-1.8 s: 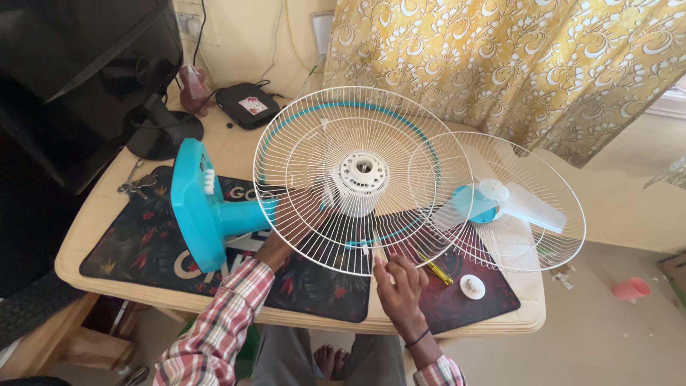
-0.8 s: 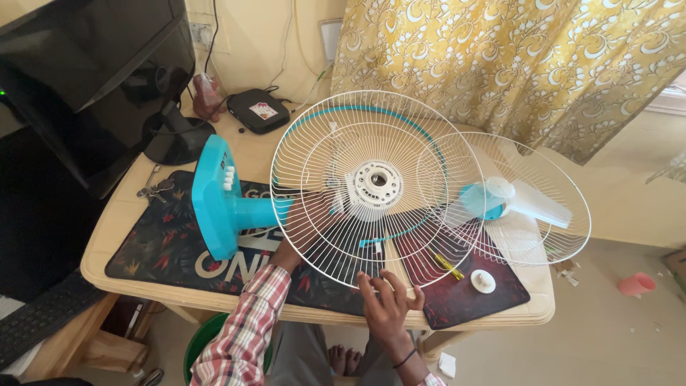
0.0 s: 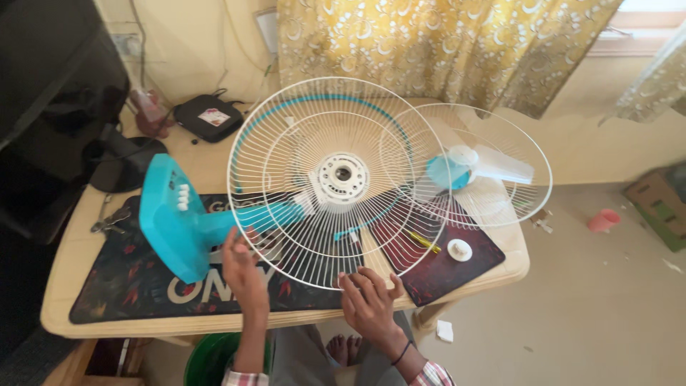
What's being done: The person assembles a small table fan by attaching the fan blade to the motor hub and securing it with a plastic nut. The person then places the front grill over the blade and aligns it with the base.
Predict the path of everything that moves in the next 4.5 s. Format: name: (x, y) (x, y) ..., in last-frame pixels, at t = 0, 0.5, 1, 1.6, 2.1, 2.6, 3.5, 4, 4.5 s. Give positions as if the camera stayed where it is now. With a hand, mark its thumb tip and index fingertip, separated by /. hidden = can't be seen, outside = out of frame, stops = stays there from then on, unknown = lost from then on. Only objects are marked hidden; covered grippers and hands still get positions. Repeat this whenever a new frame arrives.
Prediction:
turquoise table fan with white rear grill: (304, 199) (309, 196) (306, 196) (308, 195) (305, 199) (306, 205) (299, 211) (304, 219) (301, 217)
translucent three-wing fan blade: (462, 159) (462, 159) (462, 159) (467, 153) (496, 139) (496, 113) (344, 175) (344, 191) (337, 191)
left hand: (240, 248)/(235, 228) (253, 206)/(252, 186) (250, 208)/(249, 192) (251, 212)/(251, 196) (249, 211)/(248, 199) (247, 214)/(247, 204) (245, 221)/(224, 207) (340, 218)/(339, 201) (340, 212)/(335, 196)
right hand: (346, 287)/(342, 274) (419, 276)/(423, 275) (464, 177)/(465, 174) (448, 168)/(447, 169) (491, 151)/(492, 148) (482, 171)/(477, 167) (377, 209)/(369, 206) (376, 221)/(369, 216) (366, 225)/(371, 200)

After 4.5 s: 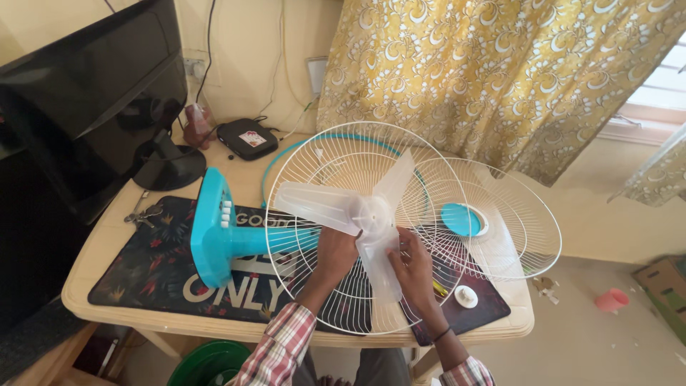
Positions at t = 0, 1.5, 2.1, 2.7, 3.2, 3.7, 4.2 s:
translucent three-wing fan blade: (371, 213) (365, 218) (428, 203) (421, 198) (416, 203) (406, 194) (381, 202)
left hand: (368, 235)/(366, 220) (359, 232)/(358, 225) (371, 224)/(361, 203) (368, 220)/(362, 199) (365, 218)/(360, 196) (366, 219)/(366, 197) (363, 217)/(361, 205)
right hand: (389, 251)/(397, 229) (359, 237)/(366, 193) (442, 216)/(434, 193) (444, 204)/(420, 185) (430, 206)/(407, 198) (420, 198)/(407, 193) (394, 218)/(392, 198)

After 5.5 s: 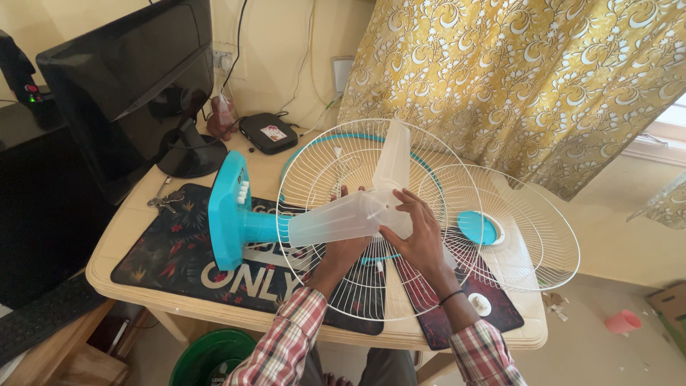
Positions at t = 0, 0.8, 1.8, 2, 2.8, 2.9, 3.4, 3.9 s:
left hand: (375, 221)/(374, 200) (375, 225)/(374, 202) (374, 231)/(378, 219) (373, 233)/(375, 219) stops
right hand: (380, 229)/(396, 210) (375, 240)/(391, 227) (381, 241)/(390, 225) (381, 241)/(389, 225) (386, 234)/(389, 226) (386, 236)/(390, 225) stops

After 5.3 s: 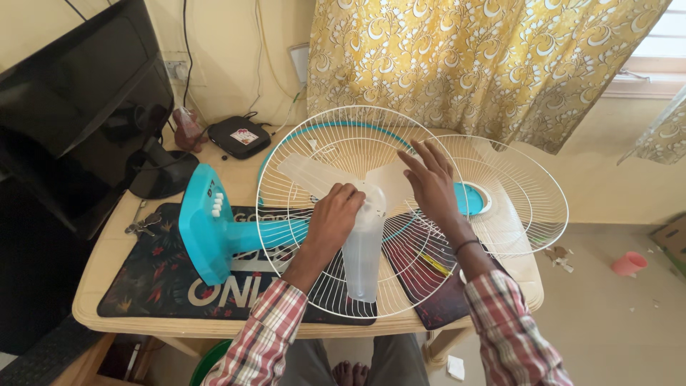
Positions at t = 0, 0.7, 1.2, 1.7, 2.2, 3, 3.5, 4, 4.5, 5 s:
translucent three-wing fan blade: (366, 199) (364, 199) (364, 199) (364, 199) (363, 197) (364, 188) (361, 182) stops
left hand: (354, 206)/(360, 197) (358, 203)/(358, 197) (358, 203)/(358, 198) (360, 204)/(358, 196) (359, 200)/(357, 194) (352, 188)/(354, 181) (356, 176)/(354, 174) (355, 176)/(353, 172) (362, 195)/(351, 169) (368, 205)/(349, 164)
right hand: (406, 172)/(401, 154) (407, 200)/(412, 187) (400, 230)/(408, 222) (395, 234)/(403, 226) (389, 238)/(398, 229) (385, 235)/(396, 212) (384, 225)/(391, 202) stops

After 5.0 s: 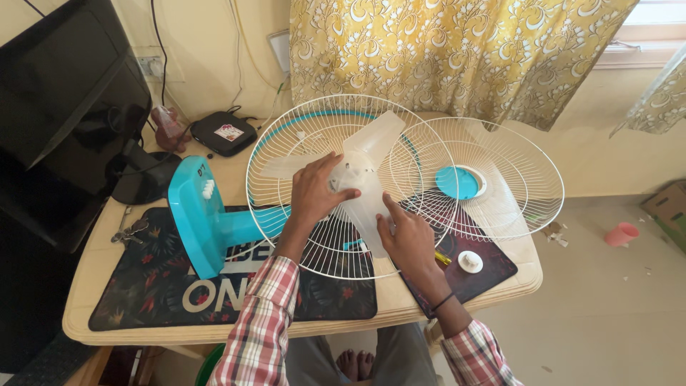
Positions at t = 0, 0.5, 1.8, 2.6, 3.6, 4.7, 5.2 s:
white round plastic nut: (469, 262) (469, 262) (471, 239) (391, 216) (356, 185) (356, 156) (341, 165)
right hand: (380, 216)/(386, 193) (455, 242)/(460, 234) (471, 242)/(479, 232) (404, 217)/(401, 194) (360, 200)/(381, 158) (368, 154)/(365, 146) (348, 169)/(356, 141)

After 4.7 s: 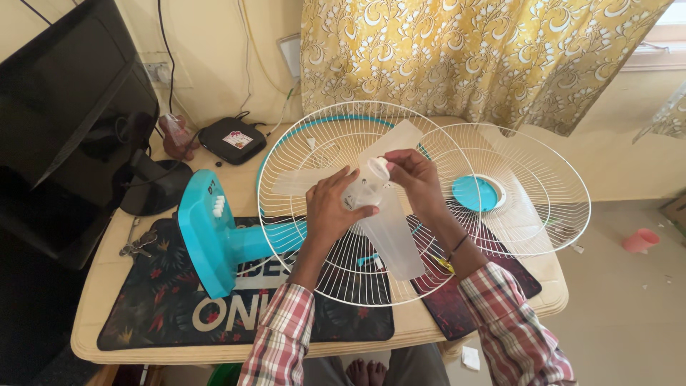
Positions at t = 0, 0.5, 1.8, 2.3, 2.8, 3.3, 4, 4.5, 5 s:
white round plastic nut: (378, 169) (363, 180) stops
right hand: (390, 167)/(388, 159) (370, 183)/(378, 155) (369, 192)/(373, 161) (361, 198)/(367, 172) (364, 193)/(368, 171) (362, 194)/(366, 175) (364, 193)/(361, 173) (373, 192)/(364, 172) (361, 198)/(366, 174)

